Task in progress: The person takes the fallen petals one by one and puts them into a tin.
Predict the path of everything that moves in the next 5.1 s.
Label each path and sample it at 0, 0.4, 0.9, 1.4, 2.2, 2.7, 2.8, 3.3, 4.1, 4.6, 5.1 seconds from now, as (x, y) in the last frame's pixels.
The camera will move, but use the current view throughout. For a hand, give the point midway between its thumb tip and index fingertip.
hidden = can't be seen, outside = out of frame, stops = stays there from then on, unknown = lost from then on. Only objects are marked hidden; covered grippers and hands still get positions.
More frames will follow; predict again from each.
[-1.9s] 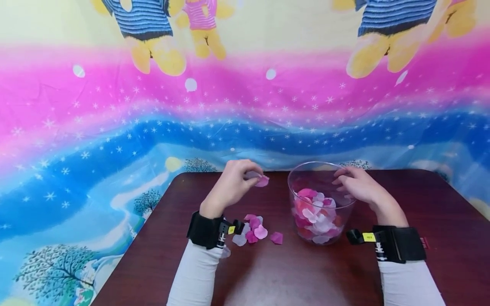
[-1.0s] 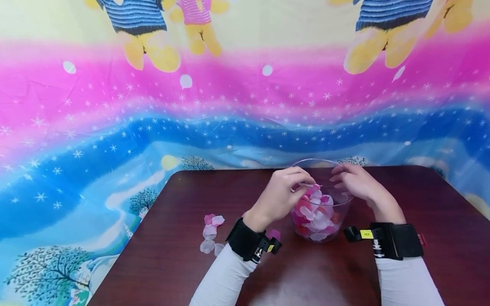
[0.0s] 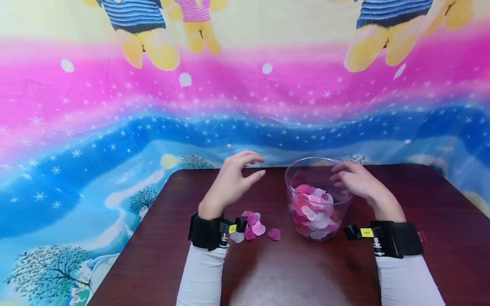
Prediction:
dark magenta petal: (274, 234) (274, 234) (274, 234) (275, 231) (263, 225) (266, 195) (274, 187) (324, 181) hidden hidden hidden
left hand: (266, 167) (241, 170) (265, 221) (273, 232) (263, 220) (266, 193) (274, 186) (323, 182) (313, 172) (265, 193) (256, 217)

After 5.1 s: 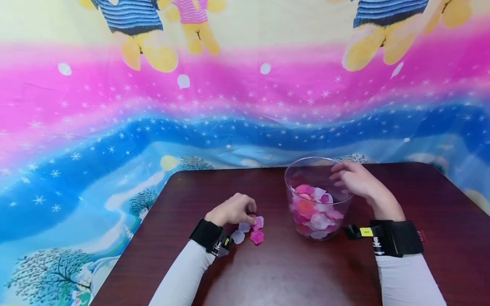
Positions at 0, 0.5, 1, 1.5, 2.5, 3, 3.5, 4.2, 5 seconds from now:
small bunch of pink petals: (255, 223) (252, 220) (248, 217) (245, 205) (338, 181) hidden hidden hidden hidden
bright magenta petal: (257, 236) (257, 236) (257, 236) (257, 236) (257, 236) (257, 236) (257, 236) (257, 236) (255, 221)
left hand: (256, 218) (256, 218) (251, 213) (249, 200) (336, 177) (312, 169) (261, 200) (255, 226) (255, 222)

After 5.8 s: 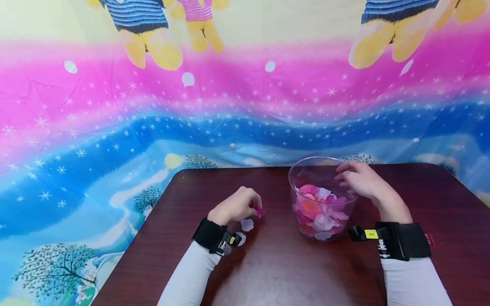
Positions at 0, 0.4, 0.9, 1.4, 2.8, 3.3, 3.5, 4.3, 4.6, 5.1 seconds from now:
bright magenta petal: (260, 212) (261, 199) (305, 175) hidden hidden hidden hidden hidden hidden hidden
white petal: (253, 211) (274, 204) (304, 194) (339, 182) hidden hidden hidden hidden hidden hidden
pair of white petals: (244, 230) (244, 230) (244, 230) (244, 230) (244, 230) (242, 230) (243, 230) (297, 174) (321, 180) hidden
left hand: (260, 213) (262, 201) (306, 180) (336, 185) (244, 230) (245, 230) (247, 230) (297, 174) (321, 178) (297, 168)

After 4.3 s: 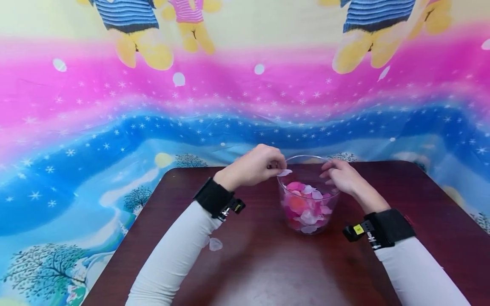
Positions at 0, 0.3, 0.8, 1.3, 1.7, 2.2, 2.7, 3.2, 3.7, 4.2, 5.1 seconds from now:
pair of white petals: (285, 173) (306, 178) hidden hidden hidden hidden hidden hidden hidden hidden hidden
translucent white petal: (215, 244) (215, 244) (215, 244) (215, 244) (215, 244) (218, 240) (261, 179) (311, 180) hidden hidden hidden
left hand: (285, 173) (307, 177) (285, 168) (227, 195) (216, 238) (221, 240) (261, 182) (311, 180) (308, 179) (239, 189) (211, 220)

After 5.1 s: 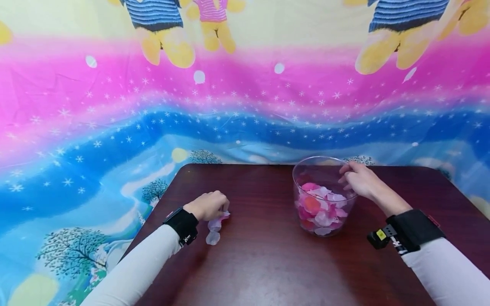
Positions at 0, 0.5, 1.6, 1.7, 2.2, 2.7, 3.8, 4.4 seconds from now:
pale pinkish-white petal: (224, 213) (233, 196) (341, 191) hidden hidden hidden hidden hidden
magenta petal: (227, 217) (227, 217) (227, 217) (227, 217) (227, 217) (227, 217) (233, 208) (305, 168)
left hand: (225, 216) (232, 199) (337, 193) (338, 191) (296, 180) (233, 214) (238, 209) (305, 170)

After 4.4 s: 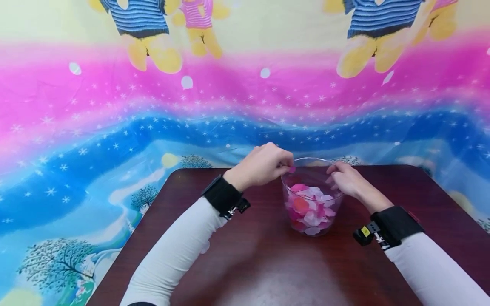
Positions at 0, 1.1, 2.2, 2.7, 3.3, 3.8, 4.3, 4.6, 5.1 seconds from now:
deep pink petal: (207, 217) (207, 217) (208, 217) (223, 199) (296, 172) hidden hidden hidden hidden
left hand: (292, 172) (242, 182) (208, 219) (222, 201) (294, 176) (303, 169) (239, 183) (212, 211) (209, 226)

